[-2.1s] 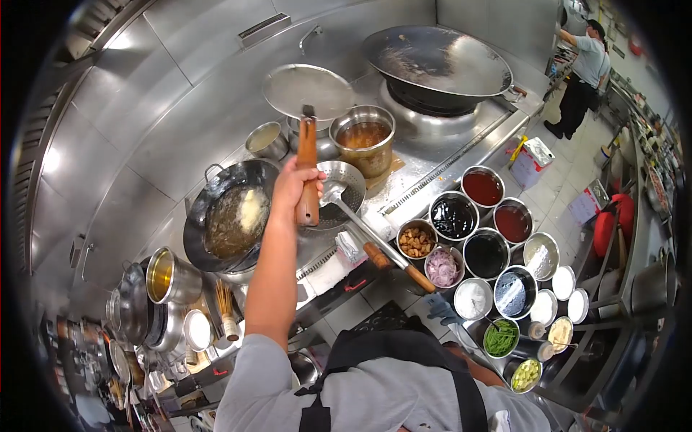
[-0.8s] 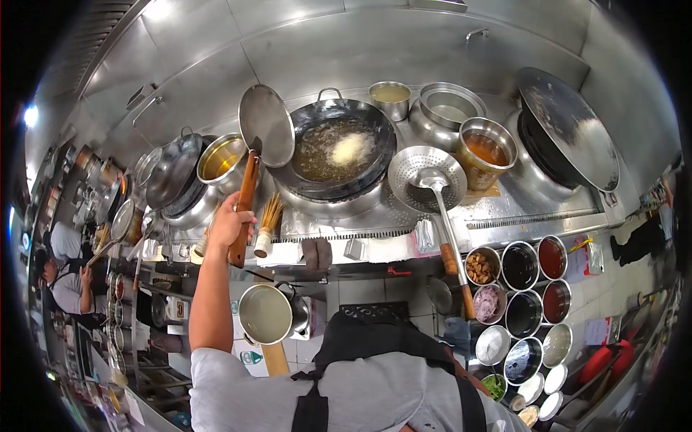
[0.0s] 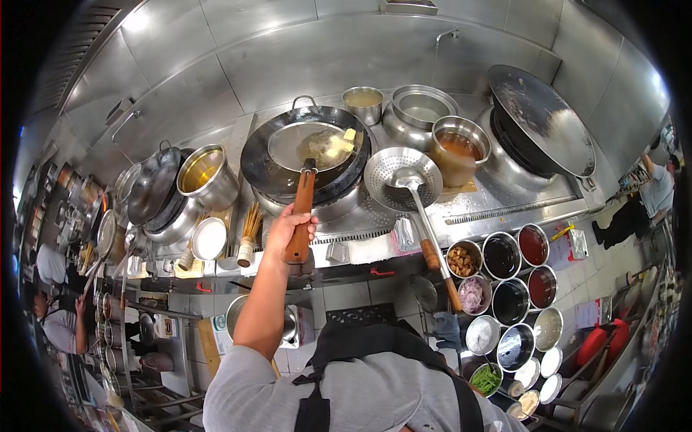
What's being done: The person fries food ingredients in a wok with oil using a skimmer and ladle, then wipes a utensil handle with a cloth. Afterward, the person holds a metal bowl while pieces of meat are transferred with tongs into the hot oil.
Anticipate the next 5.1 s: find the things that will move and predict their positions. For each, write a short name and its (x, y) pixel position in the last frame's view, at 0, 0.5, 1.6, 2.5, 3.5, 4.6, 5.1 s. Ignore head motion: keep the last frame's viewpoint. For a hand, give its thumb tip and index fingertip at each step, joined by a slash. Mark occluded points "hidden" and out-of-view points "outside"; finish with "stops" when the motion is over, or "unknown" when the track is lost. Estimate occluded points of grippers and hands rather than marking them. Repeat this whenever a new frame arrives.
mesh skimmer with wooden handle: (309, 168) (303, 161) (282, 155) (391, 144) (466, 155) stops
long steel ladle with wooden grip: (426, 227) (426, 227) (399, 128) (424, 168) (343, 224) outside outside
yellow food cubes: (341, 144) (338, 130) (297, 134) (416, 117) (281, 168) outside hidden
left hand: (308, 214)/(305, 202) (297, 224)/(296, 209) (281, 232)/(276, 207) (379, 225)/(375, 195) (382, 338)/(379, 326) outside outside
right hand: (421, 355)/(418, 355) (428, 332)/(426, 331) (425, 201)/(428, 178) (440, 209)/(434, 203) (410, 299)/(386, 278) outside unknown

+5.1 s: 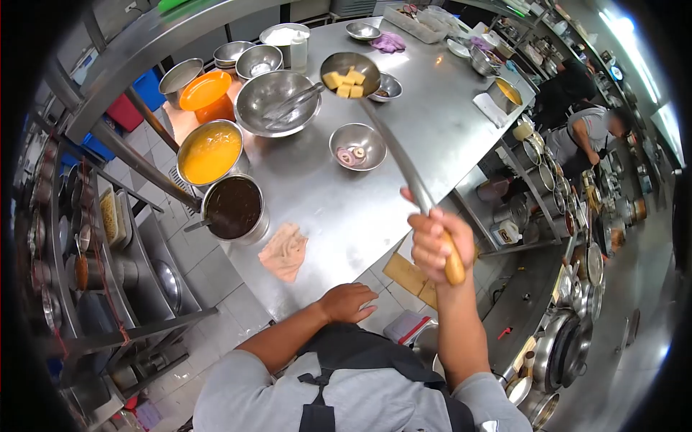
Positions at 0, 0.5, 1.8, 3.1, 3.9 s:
long steel ladle with wooden grip: (394, 149) (420, 114) outside outside outside
yellow food cubes: (346, 82) (383, 88) stops
left hand: (373, 308)/(376, 298) (375, 308)/(377, 298) (370, 320)/(364, 313) (411, 401)/(409, 393) (393, 423)/(392, 410)
right hand: (431, 211)/(407, 192) (417, 161)/(428, 143) outside outside outside

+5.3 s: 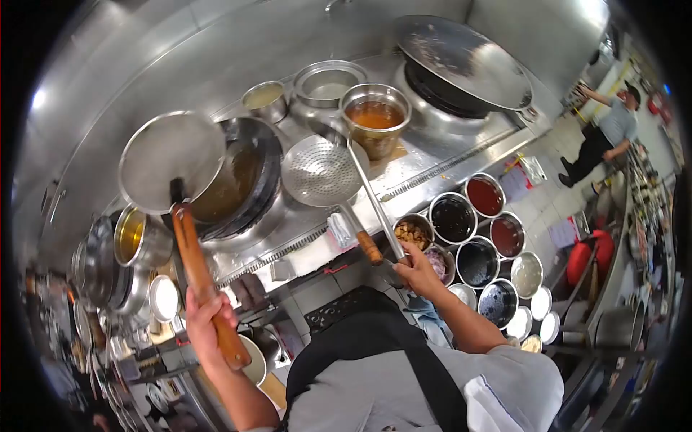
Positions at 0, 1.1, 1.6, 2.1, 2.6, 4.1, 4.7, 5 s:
mesh skimmer with wooden handle: (178, 197) (170, 234) (160, 247) (175, 236) (182, 232) (185, 222) (189, 226) (192, 222)
long steel ladle with wooden grip: (371, 194) (388, 117) (250, 134) (275, 151) (402, 126) (229, 161) (401, 120) (392, 127)
left hand: (218, 298)/(206, 282) (202, 320)/(195, 309) (201, 325)/(191, 314) (207, 316)/(199, 306) (209, 312)/(203, 302) (209, 294)/(205, 283) (211, 302)/(207, 293) (214, 302)/(209, 292)
right hand: (397, 266)/(398, 244) (390, 123)/(395, 130) (250, 139)/(238, 149) (302, 205)/(301, 185) (407, 150)/(411, 146) (251, 211)/(249, 192) (419, 154)/(418, 137) (398, 128)/(403, 133)

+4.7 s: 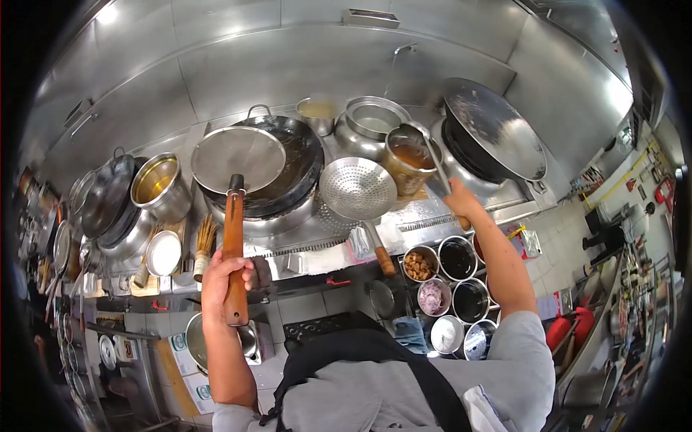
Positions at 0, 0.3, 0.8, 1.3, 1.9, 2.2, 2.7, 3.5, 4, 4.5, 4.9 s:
mesh skimmer with wooden handle: (237, 187) (242, 184) (234, 190) (233, 187) (238, 186) (240, 187) (237, 190) (230, 190) (244, 179) (401, 153) (420, 165)
long steel ladle with wooden grip: (435, 165) (427, 169) (425, 146) (307, 134) (375, 144) (431, 168) (432, 167) (296, 152) (382, 221) (384, 249) (392, 256)
left hand: (241, 258)/(237, 250) (245, 258)/(241, 249) (242, 261)/(236, 251) (246, 254)/(240, 245) (245, 253)/(240, 245) (247, 254)/(242, 246) (246, 259)/(240, 249) (242, 260)/(236, 250) (256, 249)/(251, 239) (411, 200)/(406, 200) (423, 212)/(425, 223)
right hand: (445, 194)/(447, 181) (436, 169)/(439, 174) (434, 152)/(436, 158) (325, 143)/(319, 148) (388, 197)/(390, 173) (437, 199)/(438, 189) (444, 168)/(447, 176) (320, 200)/(317, 176) (401, 274)/(405, 247) (396, 290)/(402, 267) (409, 296)/(415, 282)

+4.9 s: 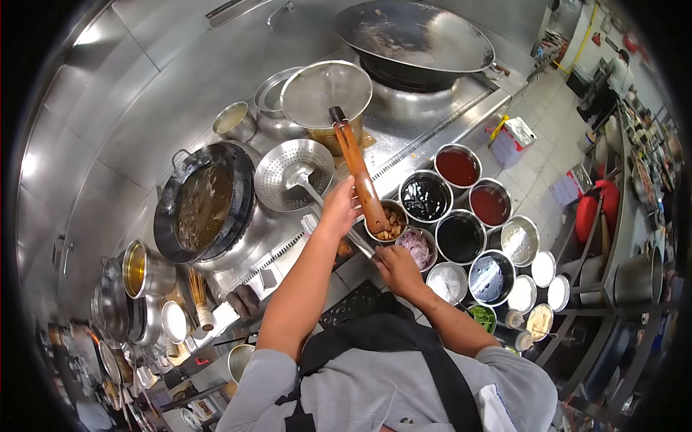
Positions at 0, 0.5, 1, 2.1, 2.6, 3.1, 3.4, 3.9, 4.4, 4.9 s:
long steel ladle with wooden grip: (348, 229) (330, 218) stops
pale peach cloth: hidden hidden hidden outside outside outside (223, 418) (444, 187) (356, 149) (341, 155)
left hand: (349, 174)/(360, 182) (356, 251)/(360, 262) (382, 305)/(379, 292) (313, 385)/(306, 386) outside outside (289, 408)/(271, 390) (374, 239)/(384, 237) (375, 214)/(381, 215) (369, 214)/(376, 216)
right hand: (380, 266)/(379, 248) (386, 247)/(383, 244) (411, 312)/(416, 318) (332, 338)/(326, 336) (311, 398)/(309, 395) outside/(263, 430) (256, 378)/(250, 374) (448, 184)/(439, 174) (367, 150)/(357, 148) (354, 155)/(345, 150)

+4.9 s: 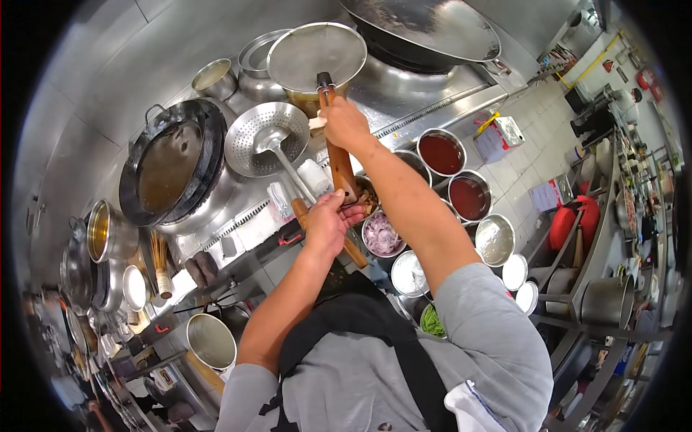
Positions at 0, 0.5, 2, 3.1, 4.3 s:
pale peach cloth: (318, 123) (385, 161) outside outside outside
left hand: (340, 190)/(347, 193) (335, 197)/(341, 197) (249, 423)/(240, 420) outside outside
right hand: (333, 125)/(323, 118) (400, 141)/(374, 134) (247, 402)/(227, 391) (229, 414)/(222, 411) (299, 310)/(302, 310)

